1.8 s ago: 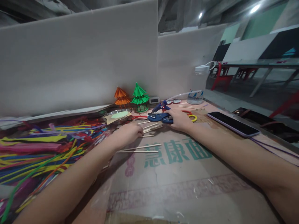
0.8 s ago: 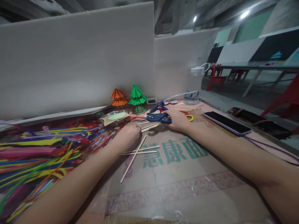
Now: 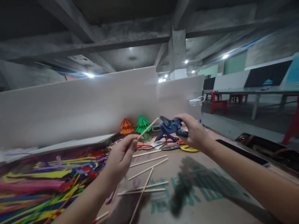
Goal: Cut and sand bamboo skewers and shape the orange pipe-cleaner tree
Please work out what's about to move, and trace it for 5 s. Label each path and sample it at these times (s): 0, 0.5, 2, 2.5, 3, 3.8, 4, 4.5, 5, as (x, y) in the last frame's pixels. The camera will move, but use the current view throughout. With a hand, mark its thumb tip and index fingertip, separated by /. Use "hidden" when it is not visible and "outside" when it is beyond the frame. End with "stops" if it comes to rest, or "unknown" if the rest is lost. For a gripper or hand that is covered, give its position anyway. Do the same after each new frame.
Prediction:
blue ratchet cutter: (173, 126) (172, 138) (176, 140) (176, 142) (176, 146) (176, 134) (177, 136) (184, 118) (171, 136)
bamboo skewer: (146, 131) (155, 145) (163, 148) (163, 150) (162, 153) (158, 149) (157, 149) (156, 142) (148, 141)
left hand: (137, 141)/(142, 141) (143, 149)/(150, 149) (149, 155)/(153, 160) (147, 154)/(152, 158) (146, 155)/(151, 160) (153, 157)/(156, 161) (154, 155)/(156, 160) (150, 151)/(154, 155) (142, 148)/(147, 145)
right hand: (176, 132)/(173, 121) (181, 136)/(176, 127) (183, 137)/(182, 132) (179, 136)/(178, 129) (181, 133)/(182, 130) (182, 133)/(183, 131) (182, 134)/(182, 133) (180, 123)/(181, 120) (180, 136)/(172, 123)

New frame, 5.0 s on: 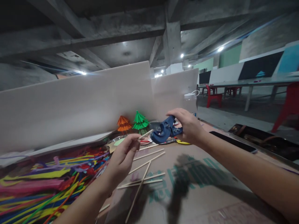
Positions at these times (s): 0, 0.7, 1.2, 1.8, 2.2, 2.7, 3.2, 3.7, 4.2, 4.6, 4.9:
blue ratchet cutter: (166, 130) (165, 135) (165, 132) (168, 129) (176, 111) (165, 134) (164, 138) (167, 131) (168, 130) (170, 126) (171, 121)
bamboo skewer: (144, 136) (148, 143) (146, 142) (144, 138) (144, 134) (144, 163) hidden hidden hidden hidden hidden
left hand: (137, 143)/(142, 140) (140, 148)/(148, 143) (140, 148)/(146, 150) (140, 142)/(144, 147) (140, 141)/(146, 147) (140, 165)/(140, 167) (141, 157)/(141, 155) (141, 160)/(142, 164) (143, 147)/(143, 149) (143, 148)/(143, 150) (142, 144)/(141, 145)
right hand: (175, 129)/(167, 117) (173, 127)/(171, 121) (176, 127)/(175, 126) (169, 129)/(170, 128) (169, 120)/(170, 120) (168, 141)/(167, 136) (170, 144)/(166, 137) (168, 138)/(167, 132) (169, 135)/(168, 132) (169, 131)/(168, 127) (169, 126)/(167, 117)

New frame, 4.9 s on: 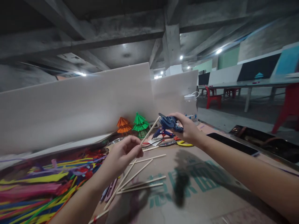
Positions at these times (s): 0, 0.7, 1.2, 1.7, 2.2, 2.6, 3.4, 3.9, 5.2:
blue ratchet cutter: (171, 123) (170, 131) (171, 133) (175, 138) (174, 134) (187, 139) (166, 140) (172, 121) (176, 137)
bamboo skewer: (149, 133) (153, 138) (156, 141) (160, 148) (152, 146) (149, 136) hidden hidden hidden
bamboo skewer: (151, 159) (151, 159) (151, 159) (151, 159) (151, 159) (151, 159) (153, 157) (146, 128) (160, 147)
left hand: (142, 146)/(141, 148) (138, 144)/(142, 145) (140, 147)/(143, 149) (142, 150)/(145, 153) (146, 150)/(149, 154) (143, 144)/(144, 147) (141, 161)/(142, 163) (135, 140)/(137, 141) (137, 148)/(141, 154)
right hand: (170, 128)/(167, 118) (177, 125)/(172, 116) (175, 127)/(174, 116) (181, 123)/(181, 123) (179, 128)/(182, 129) (179, 126)/(177, 119) (168, 146)/(164, 138) (171, 127)/(170, 120) (181, 121)/(180, 119)

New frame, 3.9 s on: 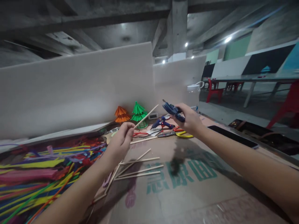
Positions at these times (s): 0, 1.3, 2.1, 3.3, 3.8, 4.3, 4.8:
blue ratchet cutter: (174, 111) (178, 128) (180, 128) (168, 127) (176, 110) (172, 118) (176, 123)
bamboo skewer: (146, 117) (161, 137) (154, 139) hidden hidden hidden hidden
bamboo skewer: hidden hidden hidden hidden (146, 128) (152, 122) (157, 131)
left hand: (133, 130)/(136, 131) (135, 138)/(140, 143) (140, 141)/(145, 146) (136, 145)/(136, 146) (135, 136)/(136, 137) (132, 133)/(138, 133) (133, 136)/(138, 139)
right hand: (172, 117)/(171, 110) (185, 111)/(185, 108) (185, 115)/(188, 117) (172, 124)/(170, 114) (178, 115)/(175, 106) (183, 115)/(177, 101) (183, 111)/(183, 102)

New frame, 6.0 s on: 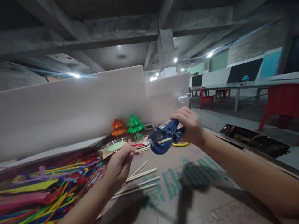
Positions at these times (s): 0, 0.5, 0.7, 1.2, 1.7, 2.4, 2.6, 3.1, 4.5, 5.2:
blue ratchet cutter: (166, 136) (175, 123) (177, 127) (178, 133) (172, 137) (172, 143) (171, 142) (168, 128) (165, 124) (163, 125)
bamboo skewer: (153, 146) (150, 144) (151, 146) (152, 147) (153, 148) (153, 153) (154, 151) (143, 140) hidden hidden
bamboo skewer: hidden hidden hidden hidden hidden hidden hidden hidden (143, 155) (144, 132)
left hand: (133, 153)/(137, 157) (132, 151)/(135, 156) (132, 151)/(135, 155) (132, 151)/(136, 153) (129, 151)/(135, 153) (130, 151)/(135, 154) (131, 152)/(136, 155) (134, 149)/(137, 153) (129, 158)/(131, 160) (128, 145)/(132, 147)
right hand: (170, 126)/(170, 122) (173, 120)/(172, 108) (174, 119)/(174, 106) (173, 122)/(173, 107) (172, 120)/(173, 116) (171, 123)/(177, 123) (169, 126)/(178, 127) (174, 124)/(177, 127) (170, 124)/(167, 118) (171, 124)/(165, 112)

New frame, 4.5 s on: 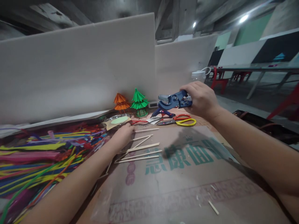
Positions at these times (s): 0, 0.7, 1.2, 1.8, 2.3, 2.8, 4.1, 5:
blue ratchet cutter: (175, 100) (175, 99) (178, 108) (182, 113) (186, 111) (183, 97) (169, 98) (183, 111)
bamboo skewer: (146, 130) (151, 105) (156, 117) (159, 122) (153, 123) (142, 120) hidden hidden
bamboo skewer: (141, 155) (141, 155) (141, 155) (141, 155) (141, 155) (141, 155) hidden (150, 151)
bamboo skewer: (137, 159) (137, 159) (137, 159) (137, 159) (137, 159) (137, 159) hidden (149, 153)
left hand: (132, 131)/(135, 133) (132, 118)/(137, 120) (134, 121)/(139, 124) (136, 123)/(140, 128) (143, 127)/(145, 133) (136, 124)/(135, 128) (159, 140)/(165, 137) (146, 157)/(146, 139)
right hand: (181, 101)/(179, 93) (184, 99)/(181, 82) (186, 97)/(186, 87) (189, 96)/(193, 97) (189, 100)/(193, 104) (185, 98)/(183, 90) (154, 106)/(156, 117) (186, 113)/(190, 112)

